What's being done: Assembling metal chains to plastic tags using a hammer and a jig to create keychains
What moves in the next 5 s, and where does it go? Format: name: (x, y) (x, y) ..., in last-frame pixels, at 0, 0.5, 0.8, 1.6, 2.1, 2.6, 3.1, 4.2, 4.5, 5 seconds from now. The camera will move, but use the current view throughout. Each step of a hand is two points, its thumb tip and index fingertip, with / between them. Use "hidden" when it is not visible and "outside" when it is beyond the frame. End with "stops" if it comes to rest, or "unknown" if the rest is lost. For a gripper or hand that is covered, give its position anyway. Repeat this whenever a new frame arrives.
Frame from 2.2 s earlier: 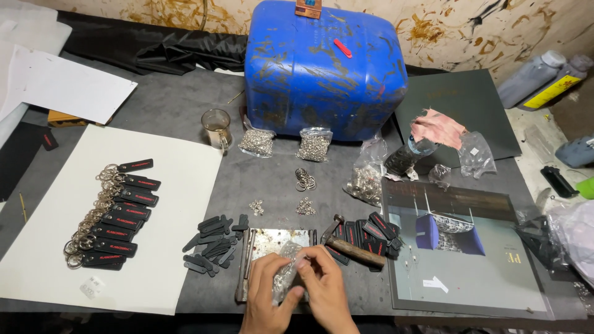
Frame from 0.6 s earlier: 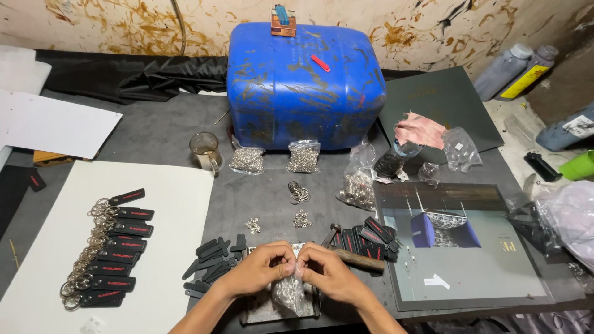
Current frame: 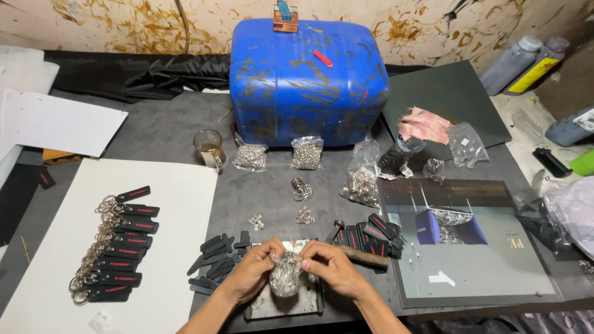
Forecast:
clear plastic bag of metal clasps: (285, 276) (283, 274) (281, 274) (282, 279) (275, 274) (273, 274) (268, 276) (253, 273) (238, 281) (226, 287)
handful of silver metal clasps: hidden hidden hidden hidden hidden (289, 259) (290, 258) (291, 253) (293, 240) (278, 209)
left hand: (281, 253)/(279, 263) (269, 246)/(272, 254) (303, 310)/(267, 247) (299, 287)/(279, 276) (291, 282)/(265, 271) (284, 274)/(264, 274) (277, 273)/(273, 270) (256, 265)/(255, 249) (233, 268)/(237, 255) (223, 279)/(229, 273)
right hand: (300, 264)/(299, 267) (300, 263)/(302, 270) (299, 264)/(299, 271) (302, 252)/(285, 249) (293, 249)/(282, 247) (296, 242)/(286, 240) (298, 238)/(292, 242) (298, 231)/(292, 233) (296, 215)/(291, 221) (246, 184)/(253, 182)

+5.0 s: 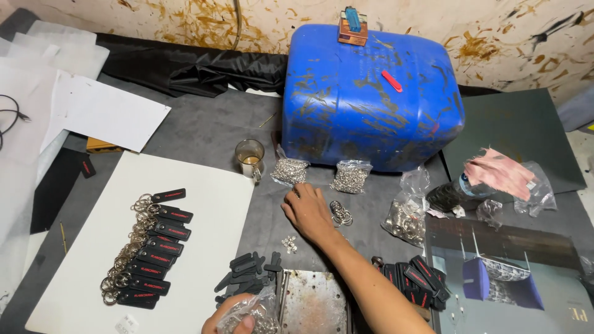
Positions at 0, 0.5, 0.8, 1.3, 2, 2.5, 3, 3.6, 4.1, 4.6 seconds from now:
clear plastic bag of metal clasps: (252, 315) (256, 309) (289, 310) (336, 294) (398, 182) stops
handful of silver metal clasps: (315, 237) (303, 204) stops
black tag with red lettering: (425, 273) (425, 273) (425, 273) (425, 273) (424, 271) (422, 269) (337, 316) (302, 321) (270, 332) (252, 333)
left hand: (253, 312)/(257, 302) (256, 304)/(261, 292) (293, 314)/(293, 292) (349, 310)/(324, 264) (270, 304)/(270, 294) (295, 313)/(297, 302) (328, 325)/(329, 317) (305, 321)/(311, 320) (276, 327)/outside (259, 329)/outside
right hand: (284, 204)/(291, 202) (348, 206)/(342, 200) (327, 298)/(308, 273) (357, 289)/(354, 284) (426, 188)/(423, 179) (421, 277)/(426, 265) (342, 325)/(346, 300) (335, 320)/(336, 318) (300, 290)/(300, 287) (271, 265)/(272, 266)

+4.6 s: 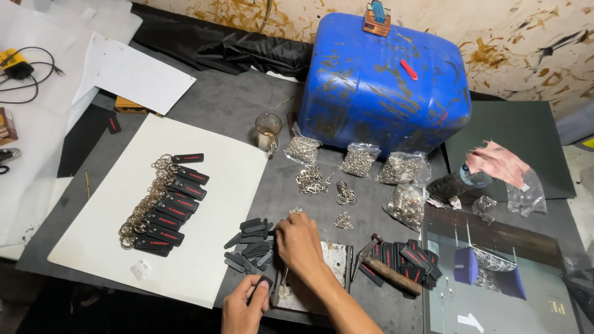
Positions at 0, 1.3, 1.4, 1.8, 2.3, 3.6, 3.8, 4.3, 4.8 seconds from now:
black tag with red lettering: (259, 287) (303, 289) (302, 288) (301, 289) (298, 287) (290, 271) (291, 275) (308, 280) (310, 284)
narrow black strap: hidden (317, 276) (317, 276) (315, 275) (308, 275) (303, 260) (304, 263) (318, 268) (323, 271)
left hand: (265, 284)/(269, 293) (300, 286)/(305, 282) (300, 286)/(305, 282) (300, 285)/(304, 282) (295, 284)/(300, 282) (290, 268)/(294, 267) (292, 272)/(296, 269) (307, 277)/(309, 273) (312, 281)/(313, 277)
right hand: (280, 230)/(280, 232) (315, 280)/(308, 273) (315, 280)/(308, 273) (315, 277)/(309, 271) (332, 263)/(327, 255) (352, 212)/(354, 220) (360, 212)/(358, 218) (340, 270)/(337, 275) (320, 284)/(317, 283)

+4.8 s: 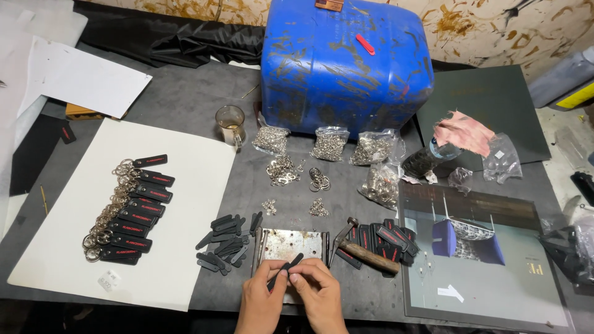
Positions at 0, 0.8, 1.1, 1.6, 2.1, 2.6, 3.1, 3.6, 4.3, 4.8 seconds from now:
black tag with red lettering: (278, 276) (283, 278) (286, 278) (284, 286) (283, 285) (285, 290) (285, 291) (280, 291) (285, 295) (284, 294)
narrow black strap: (295, 261) (297, 264) (300, 267) (307, 266) (306, 273) (311, 280) (313, 283) (308, 279) (306, 287) (304, 287)
left hand: (284, 273)/(286, 268) (283, 278)/(288, 270) (284, 279)/(290, 273) (291, 280)/(297, 272) (292, 281)/(295, 281) (298, 287)/(297, 286) (298, 289)/(297, 290) (291, 288)/(293, 285) (301, 288)/(304, 288) (298, 287)/(301, 286)
right hand: (292, 275)/(289, 273) (294, 274)/(305, 260) (292, 276)/(305, 264) (302, 275)/(309, 266) (305, 278)/(303, 264) (303, 288)/(309, 276) (304, 287)/(311, 278) (317, 279)/(316, 277) (311, 285)/(311, 290) (309, 286)/(307, 285)

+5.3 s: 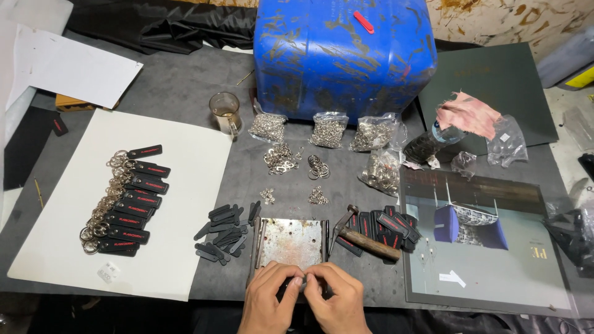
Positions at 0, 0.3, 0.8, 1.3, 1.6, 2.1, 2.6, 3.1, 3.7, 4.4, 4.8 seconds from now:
black tag with red lettering: (285, 287) (277, 278) (292, 284) (278, 279) (268, 269) (259, 252) (261, 241) (254, 245) (254, 250) (272, 266) (276, 272)
narrow black strap: (303, 281) (297, 270) (306, 274) (297, 264) (286, 254) (274, 234) (274, 225) (258, 227) (269, 232) (287, 251) (293, 260)
silver key ring: hidden hidden hidden hidden hidden hidden (272, 222) (264, 227) (266, 238) (280, 257) (285, 264)
silver metal clasp: hidden hidden hidden hidden hidden hidden hidden hidden (279, 221) (282, 255) (287, 262)
left hand: (298, 278)/(302, 279) (292, 271)/(296, 271) (295, 280)/(302, 283) (284, 275)/(289, 274) (272, 265)/(279, 268) (262, 246)/(268, 252) (263, 238)/(271, 242) (253, 241)/(261, 246) (256, 246)/(265, 250) (274, 262)/(279, 266) (280, 269)/(285, 275)
right hand: (311, 275)/(306, 277) (304, 281)/(318, 299) (313, 267)/(312, 273) (321, 255)/(315, 252) (331, 218)/(327, 216) (324, 177)/(320, 175) (278, 216)/(267, 219) (282, 170)/(281, 162) (285, 221)/(280, 219) (295, 247)/(290, 248) (300, 257)/(292, 259)

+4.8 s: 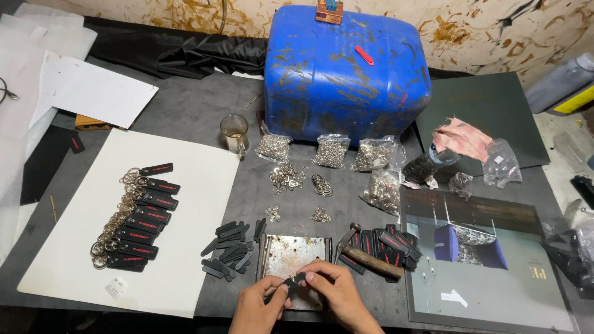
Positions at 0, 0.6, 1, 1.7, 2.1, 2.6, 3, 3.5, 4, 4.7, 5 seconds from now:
narrow black strap: (299, 277) (297, 293) (297, 291) (297, 281) (295, 282) (298, 283) (299, 282) (295, 281) stops
silver key ring: (291, 281) (312, 285) (314, 285) hidden hidden (310, 279) (309, 278) (307, 276) (304, 274) (308, 274) (310, 273)
silver metal clasp: (292, 279) (308, 287) (309, 286) (306, 282) (304, 279) (307, 281) (308, 281) hidden hidden hidden hidden
left hand: (286, 287)/(291, 292) (291, 298)/(295, 305) (293, 296)/(298, 300) (291, 283)/(282, 281) stops
right hand: (306, 274)/(298, 276) (300, 297)/(302, 289) (302, 293)/(303, 288) (307, 280)/(305, 277) (304, 281)/(305, 277) (281, 213)/(277, 207) (277, 204)/(281, 206) (297, 280)/(299, 280) (296, 282)/(295, 281) (305, 278)/(303, 279) (307, 279)/(307, 273)

